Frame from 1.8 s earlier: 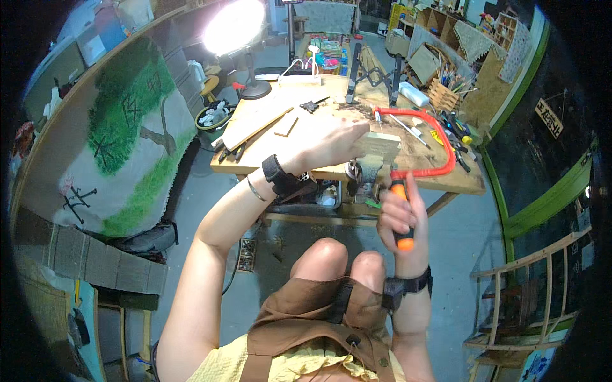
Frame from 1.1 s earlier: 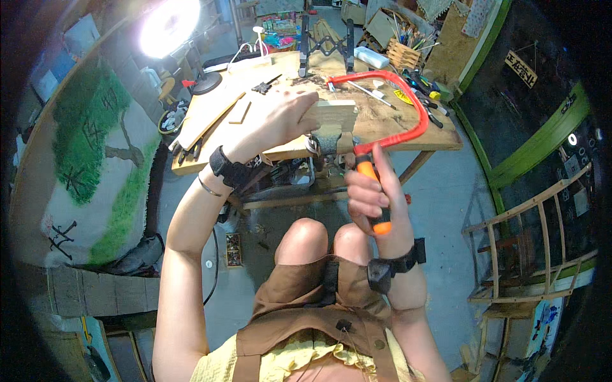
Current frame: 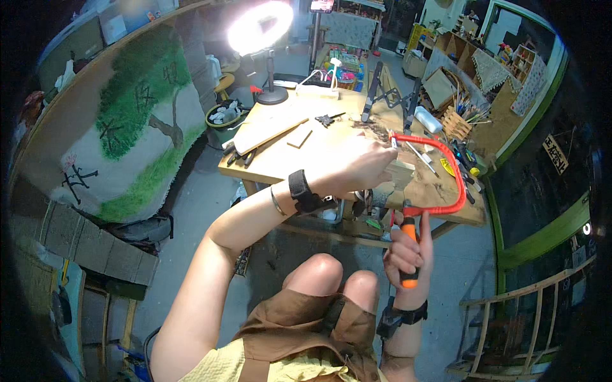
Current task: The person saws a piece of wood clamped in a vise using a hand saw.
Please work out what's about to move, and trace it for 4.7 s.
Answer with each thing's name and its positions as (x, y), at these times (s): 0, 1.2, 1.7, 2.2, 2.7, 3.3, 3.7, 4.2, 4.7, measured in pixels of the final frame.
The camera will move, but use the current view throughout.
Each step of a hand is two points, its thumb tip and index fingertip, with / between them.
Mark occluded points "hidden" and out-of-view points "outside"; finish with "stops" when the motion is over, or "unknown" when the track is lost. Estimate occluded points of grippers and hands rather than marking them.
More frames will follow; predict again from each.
red coping saw with orange and black handle: (461, 202) (458, 190) (461, 201) (468, 209) (466, 192) (470, 204) (466, 199) (460, 189) (467, 196)
left hand: (388, 180)/(389, 163) (388, 178)/(382, 162) (387, 179)/(382, 163) (386, 176)/(384, 160) (387, 178)/(384, 160) (388, 178)/(386, 159) (381, 175)/(382, 159) (378, 174)/(377, 158) (383, 171)/(385, 157)
right hand: (429, 215)/(404, 215) (429, 210)/(407, 211) (432, 219)/(414, 227) (434, 225)/(407, 226) (429, 207)/(415, 230) (434, 219)/(420, 251) (428, 209)/(407, 224) (427, 204)/(416, 236) (431, 208)/(417, 238)

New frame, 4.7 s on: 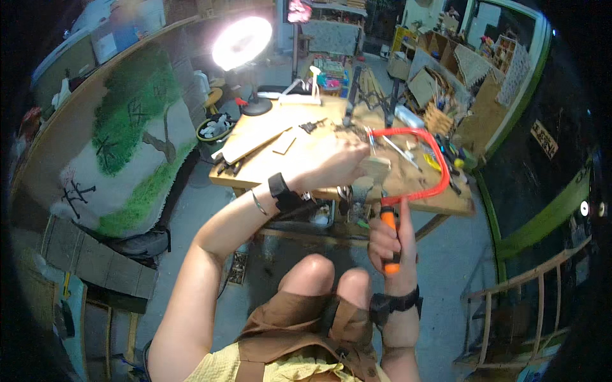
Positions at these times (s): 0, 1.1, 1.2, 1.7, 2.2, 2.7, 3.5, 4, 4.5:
red coping saw with orange and black handle: (444, 183) (439, 182) (439, 180) (437, 196) (440, 181) (441, 190) (440, 193) (435, 182) (441, 192)
right hand: (410, 199)/(397, 229) (402, 194)/(385, 216) (401, 192)/(381, 208) (404, 207)/(388, 233) (411, 197)/(398, 222) (412, 205)/(401, 236) (413, 206)/(403, 235) (408, 195)/(398, 224) (413, 208)/(392, 214)

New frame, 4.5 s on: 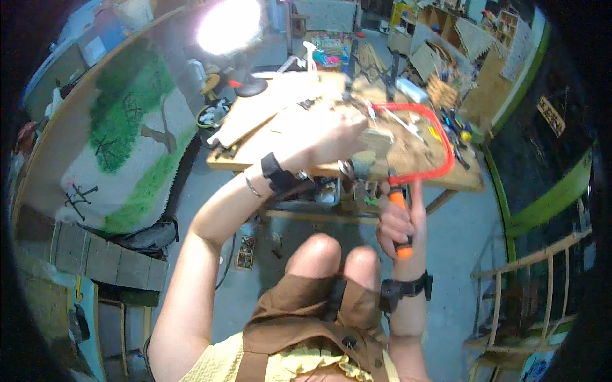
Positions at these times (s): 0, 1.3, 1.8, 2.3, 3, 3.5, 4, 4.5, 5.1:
red coping saw with orange and black handle: (448, 166) (339, 130) (375, 117) (416, 134) (422, 136) (425, 141) (419, 125) (443, 152) (436, 127)
left hand: (363, 143)/(357, 128) (354, 148)/(356, 118) (359, 147)/(360, 133) (348, 150)/(349, 124) (346, 147)/(341, 125) (347, 147)/(343, 126) (344, 146)/(341, 125) (349, 153)/(350, 124) (351, 150)/(352, 124)
right hand: (420, 184)/(396, 191) (390, 188)/(392, 190) (392, 181)/(389, 193) (395, 181)/(391, 196) (400, 183)/(392, 201) (397, 184)/(389, 204) (396, 175)/(386, 195) (402, 192)/(392, 207) (399, 177)/(391, 195)

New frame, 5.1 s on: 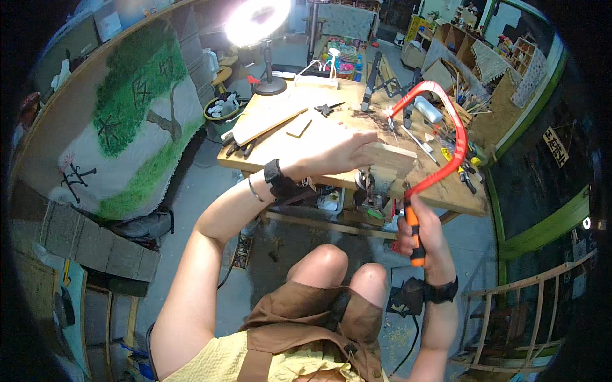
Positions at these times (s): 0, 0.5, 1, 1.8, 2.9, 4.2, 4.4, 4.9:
red coping saw with orange and black handle: (460, 153) (469, 170) (463, 150) (462, 170) (468, 184) (471, 174) (472, 183) (468, 178)
left hand: (372, 163)/(375, 137) (371, 164)/(375, 148) (370, 167)/(379, 147) (371, 159)/(369, 134) (368, 159)/(368, 133) (368, 162)/(365, 145) (374, 164)/(371, 147) (368, 160)/(368, 138)
right hand: (418, 197)/(407, 214) (423, 211)/(407, 230) (420, 199)/(408, 220) (416, 204)/(404, 227) (412, 210)/(398, 231) (408, 200)/(392, 220) stops

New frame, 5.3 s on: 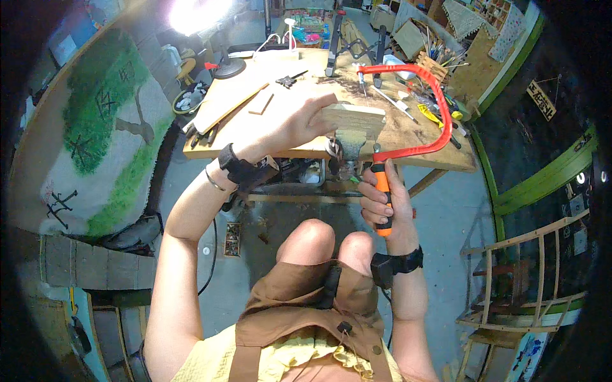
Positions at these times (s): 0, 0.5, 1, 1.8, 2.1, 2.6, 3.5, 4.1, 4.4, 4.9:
red coping saw with orange and black handle: (447, 136) (421, 151) (399, 151) (387, 141) (386, 143) (386, 143) (386, 143) (386, 143) (386, 143) (402, 159)
small black gadget with a thin rod: (288, 81) (288, 81) (287, 81) (296, 29) (290, 7) (293, 23) (301, 62) (293, 77) (296, 96) (302, 95)
left hand: (333, 130)/(332, 100) (302, 79)/(282, 31) (290, 87)/(284, 75) (280, 45)/(292, 22) (270, 26)/(280, 4) (312, 51)/(315, 29) (282, 80)/(272, 68) (289, 83)/(279, 72) (297, 96)/(290, 79) (342, 107)/(342, 101)
right hand: (390, 160)/(380, 182) (394, 160)/(384, 176) (397, 156)/(390, 174) (400, 167)/(366, 182) (418, 165)/(394, 171) (308, 88)/(293, 29) (291, 107)/(251, 83) (394, 186)/(406, 157) (393, 205)/(372, 207) (396, 183)/(373, 177)

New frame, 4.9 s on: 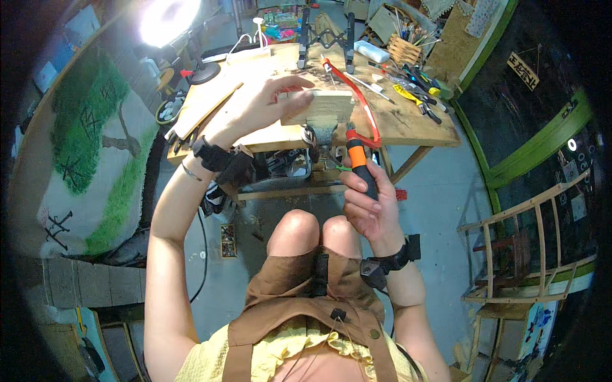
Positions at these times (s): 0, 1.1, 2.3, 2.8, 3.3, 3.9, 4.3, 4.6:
red coping saw with orange and black handle: (377, 137) (424, 123) (425, 131) (425, 114) (431, 135) (425, 120) (418, 121) (417, 126)
left hand: (310, 94)/(311, 88) (310, 111)/(301, 97) (325, 111)/(320, 89) (333, 114)/(329, 99) (327, 110)/(325, 101) (327, 105)/(325, 99) stops
right hand: (374, 161)/(349, 158) (358, 156)/(343, 162) (357, 162)/(346, 173) (362, 148)/(347, 160) (364, 166)/(347, 176) (361, 151)/(344, 162) (357, 151)/(339, 167) (360, 155)/(341, 170)

